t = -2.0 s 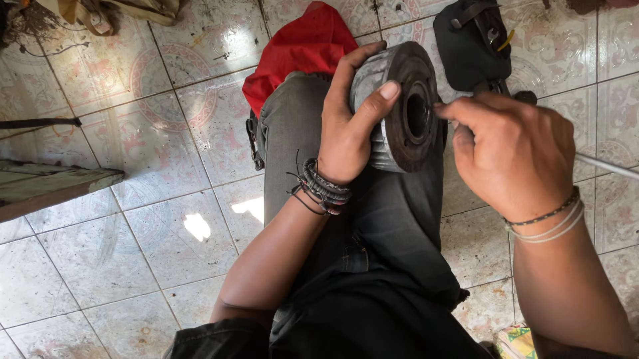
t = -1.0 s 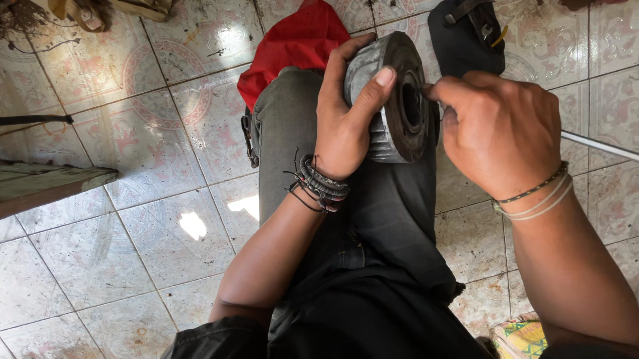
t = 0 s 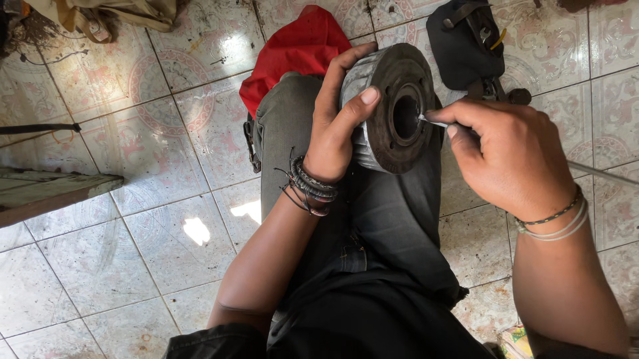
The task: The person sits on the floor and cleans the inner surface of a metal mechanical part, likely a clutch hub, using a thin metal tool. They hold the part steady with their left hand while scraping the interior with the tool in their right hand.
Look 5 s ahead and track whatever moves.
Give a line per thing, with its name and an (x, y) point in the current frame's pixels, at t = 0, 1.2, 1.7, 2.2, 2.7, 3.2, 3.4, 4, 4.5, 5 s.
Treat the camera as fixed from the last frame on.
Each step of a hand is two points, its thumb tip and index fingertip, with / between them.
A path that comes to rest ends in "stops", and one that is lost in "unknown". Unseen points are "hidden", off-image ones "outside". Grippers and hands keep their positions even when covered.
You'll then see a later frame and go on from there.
round finned metal hub: (392, 108) (391, 100) (387, 95) (392, 93) (389, 96) stops
long thin metal scraper rod: (534, 152) (489, 151) (519, 144) (539, 144) (501, 134) (499, 134) (499, 141) (502, 147) (520, 131) (517, 131)
left hand: (372, 92)/(375, 50) (370, 94)/(366, 44) (357, 74)/(365, 38) (350, 71)/(364, 42) (348, 70)/(364, 45) (350, 71)/(358, 45) (352, 73)/(360, 48) (355, 76)/(360, 46) (360, 81)/(362, 40) (353, 76)/(360, 44)
right hand: (457, 131)/(435, 116) (445, 116)/(419, 98) (449, 115)/(419, 99) (469, 122)/(456, 100) (452, 115)/(424, 91) (446, 118)/(417, 89) (448, 120)/(420, 91) (450, 124)/(426, 93) (453, 113)/(424, 91) (455, 112)/(426, 90)

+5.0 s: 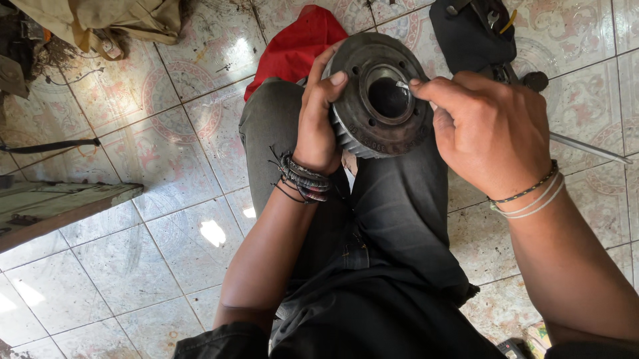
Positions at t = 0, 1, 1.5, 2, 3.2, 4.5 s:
round finned metal hub: (377, 96) (376, 93) (379, 92) (377, 92) (397, 108) (396, 149)
long thin metal scraper rod: (513, 124) (499, 108) (497, 94) (479, 84) (441, 5) (522, 190)
left hand: (340, 79)/(347, 46) (340, 76)/(347, 46) (335, 71)/(353, 43) (336, 71)/(352, 45) (396, 165)/(343, 91) (406, 203)/(343, 108)
right hand: (449, 107)/(417, 87) (435, 95)/(404, 80) (438, 86)/(409, 79) (426, 77)/(393, 72) (439, 20)/(441, 1) (436, 183)/(404, 169)

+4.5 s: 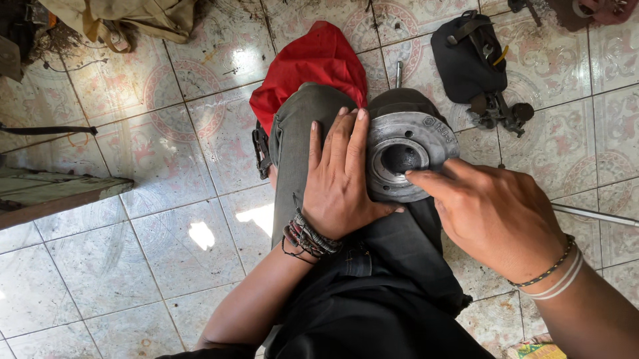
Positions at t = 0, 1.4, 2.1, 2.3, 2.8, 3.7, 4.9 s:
long thin metal scraper rod: (524, 201) (521, 194) (514, 203) (505, 201) (518, 215) (519, 200) (509, 201)
right hand: (444, 192)/(413, 176) (431, 190)/(406, 181) (441, 195)/(412, 181) (427, 183)/(404, 174) (465, 199)/(431, 178) (449, 195)/(417, 181) (436, 195)/(407, 181)

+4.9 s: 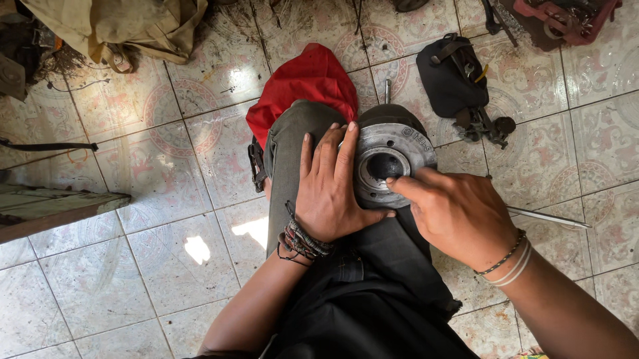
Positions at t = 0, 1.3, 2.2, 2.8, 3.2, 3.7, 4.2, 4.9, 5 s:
long thin metal scraper rod: (486, 204) (493, 201) (502, 190) (495, 192) (484, 201) (495, 193) (487, 191) (484, 206) (474, 208)
right hand: (420, 201)/(393, 188) (417, 198)/(393, 190) (432, 194)/(409, 192) (432, 193)/(412, 196) (409, 199)/(386, 189) (433, 197)/(401, 184) (422, 189)/(396, 183) (414, 195)/(389, 182) (411, 199)/(385, 175)

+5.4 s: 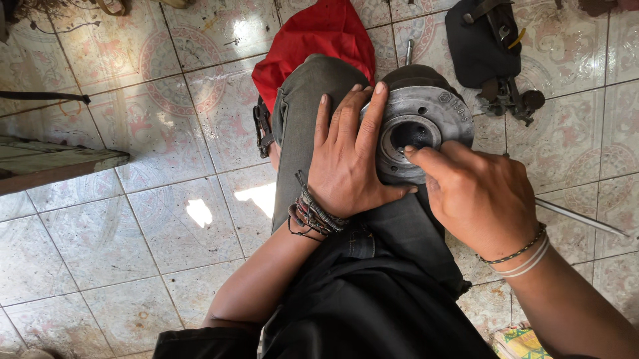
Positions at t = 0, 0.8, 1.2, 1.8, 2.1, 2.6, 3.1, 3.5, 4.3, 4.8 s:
long thin metal scraper rod: (516, 192) (521, 197) (531, 203) (531, 198) (534, 191) (534, 183) (529, 187) (531, 197) (528, 202) (528, 191)
right hand: (437, 174)/(411, 154) (430, 173)/(408, 161) (459, 183)/(426, 161) (449, 180)/(423, 163) (451, 180)/(426, 162) (451, 174)/(424, 160) (445, 171)/(421, 156) (446, 177)/(423, 160) (453, 183)/(417, 161) (456, 177)/(425, 154)

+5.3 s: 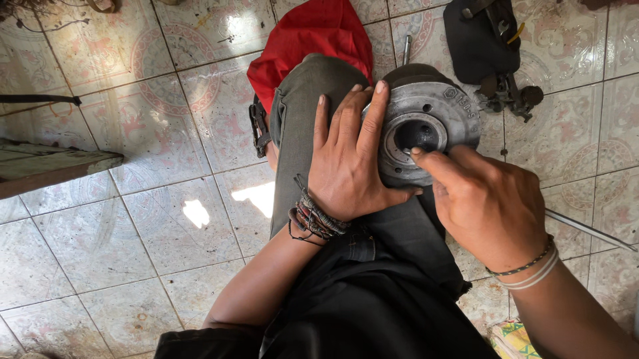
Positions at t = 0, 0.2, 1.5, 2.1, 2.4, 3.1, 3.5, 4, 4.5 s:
long thin metal scraper rod: (522, 200) (513, 201) (487, 219) (497, 215) (501, 210) (496, 208) (495, 208) (500, 214) (488, 203)
left hand: (429, 190)/(380, 86) (431, 192)/(381, 88) (428, 194)/(376, 100) (426, 192)/(378, 99) (426, 189)/(377, 99) (427, 193)/(377, 98) (427, 192)/(376, 98) (428, 198)/(376, 98) (415, 198)/(379, 88)
right hand: (446, 177)/(417, 155) (442, 174)/(413, 152) (442, 199)/(413, 166) (450, 192)/(414, 165) (444, 187)/(413, 161) (440, 186)/(412, 158) (443, 186)/(413, 160) (444, 191)/(418, 163) (439, 181)/(409, 156)

